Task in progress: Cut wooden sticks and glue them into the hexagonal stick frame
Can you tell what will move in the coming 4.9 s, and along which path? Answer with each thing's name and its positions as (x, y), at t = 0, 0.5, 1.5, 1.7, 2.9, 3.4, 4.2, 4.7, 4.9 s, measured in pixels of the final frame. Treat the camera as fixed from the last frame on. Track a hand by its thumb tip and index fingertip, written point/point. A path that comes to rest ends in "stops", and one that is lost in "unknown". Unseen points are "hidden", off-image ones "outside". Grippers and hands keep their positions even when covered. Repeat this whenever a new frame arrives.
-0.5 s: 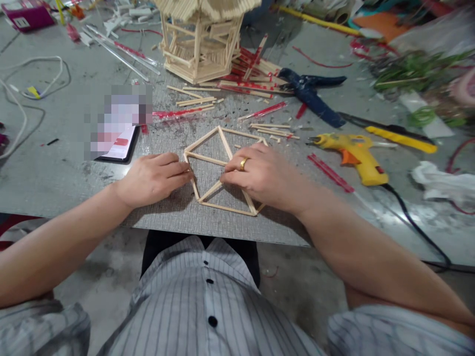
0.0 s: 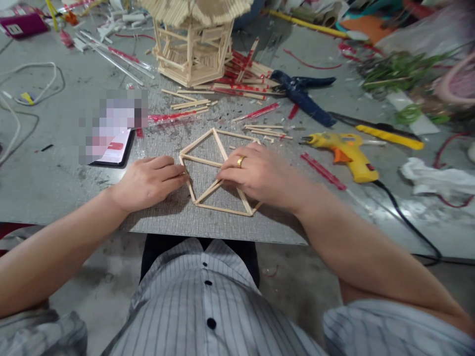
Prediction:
hexagonal stick frame: (224, 166) (224, 166) (224, 166) (224, 166) (224, 166) (237, 163) (236, 159) (238, 154) (236, 154)
thin wooden stick: (209, 191) (213, 186) (208, 191) (208, 191) (230, 170) (231, 148) (224, 164) (272, 103) (254, 110)
thin wooden stick: (187, 179) (188, 179) (187, 179) (187, 180) (190, 179) (194, 186) (198, 186) stops
left hand: (175, 180)/(187, 182) (175, 180)/(187, 182) (177, 180)/(185, 181) (177, 180)/(185, 180) (179, 179)/(187, 180) (185, 177)/(182, 183) (198, 173)/(191, 179) (198, 174)/(196, 177) unknown
right hand: (224, 175)/(219, 180) (230, 176)/(227, 180) (223, 176)/(221, 180) (221, 178)/(220, 182) (251, 157)/(249, 164) (249, 145)/(245, 146) (240, 155)/(237, 160) (289, 105)/(286, 105) (270, 108)/(268, 109)

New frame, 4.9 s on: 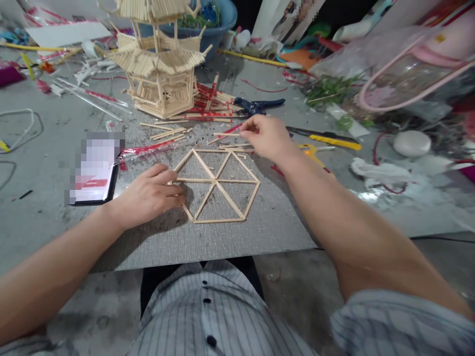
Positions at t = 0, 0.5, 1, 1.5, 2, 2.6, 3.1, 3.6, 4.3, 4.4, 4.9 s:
thin wooden stick: (157, 127) (157, 127) (157, 130) (199, 172) (207, 205) (214, 231) stops
thin wooden stick: (187, 209) (188, 212) (189, 213) (189, 211) (189, 212) (181, 202) (178, 197) (181, 196) (179, 191) (179, 190) (184, 201)
right hand: (240, 132)/(239, 133) (197, 131)/(195, 132) (168, 126)/(165, 127) (217, 168)/(208, 170) (217, 191)/(214, 196) (217, 217)/(222, 219) (181, 210)/(191, 208) (187, 202)/(194, 207) (184, 198)/(191, 207) (183, 198)/(191, 206) (195, 181)/(196, 181)

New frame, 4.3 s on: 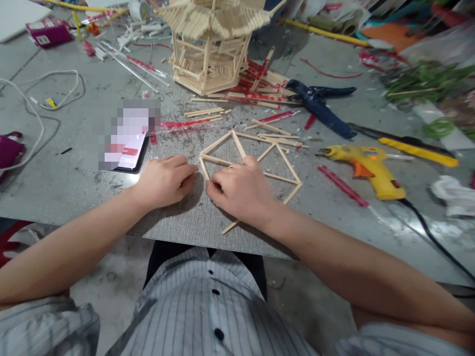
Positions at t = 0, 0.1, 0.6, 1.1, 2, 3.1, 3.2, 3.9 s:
thin wooden stick: (205, 172) (205, 171) (207, 183) (204, 182) (204, 180) stops
left hand: (190, 176)/(193, 175) (197, 173)/(191, 177) (205, 168)/(192, 174) (200, 165)/(193, 170) (205, 162)/(194, 173) (209, 182)/(212, 186) stops
right hand: (209, 180)/(214, 190) (208, 179)/(214, 190) (223, 164)/(224, 165) (227, 159)/(223, 167) stops

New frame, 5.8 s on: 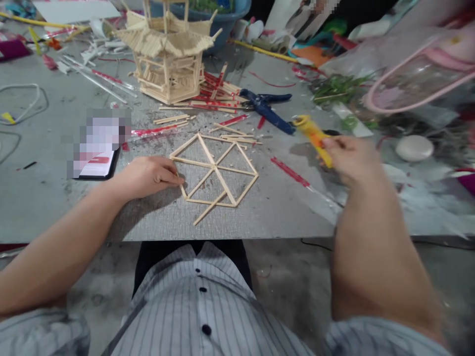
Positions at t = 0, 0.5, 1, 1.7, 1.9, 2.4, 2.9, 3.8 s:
yellow hot glue gun: (315, 136) (283, 112) (261, 151) (239, 193) stops
right hand: (317, 145)/(311, 149) (259, 129)/(268, 130) unknown

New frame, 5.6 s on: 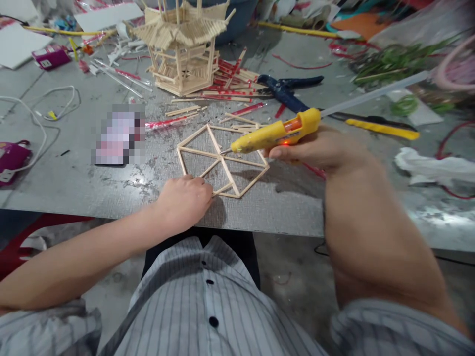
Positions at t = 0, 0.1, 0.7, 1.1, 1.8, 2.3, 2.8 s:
yellow hot glue gun: (278, 133) (278, 130) (291, 121) (289, 122) (287, 125) (285, 126) (281, 128)
thin wooden stick: (220, 190) (221, 190) (208, 169) stops
left hand: (209, 197)/(200, 201) (206, 194)/(198, 200) (204, 171)/(198, 176) (205, 174)/(196, 179) (202, 175)/(195, 179) (200, 174)/(195, 179) (198, 172)/(195, 179)
right hand: (259, 153)/(260, 146) (261, 152)/(261, 145) (272, 143)/(274, 139) (271, 143)/(272, 140) (265, 148)/(271, 145) (264, 151)/(272, 143) (263, 152)/(270, 144)

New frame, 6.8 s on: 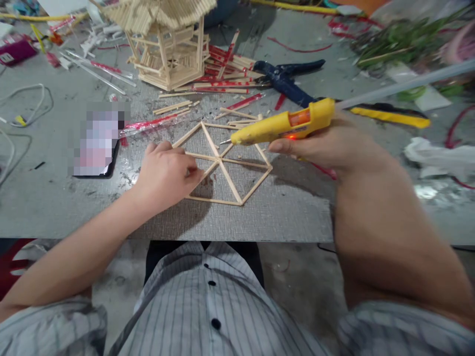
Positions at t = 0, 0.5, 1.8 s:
yellow hot glue gun: (286, 124) (308, 108) (286, 118)
left hand: (196, 170)/(188, 179) (152, 146)/(155, 150) (162, 169)/(168, 173)
right hand: (262, 150)/(269, 137) (308, 113)/(285, 109) (288, 121)/(273, 128)

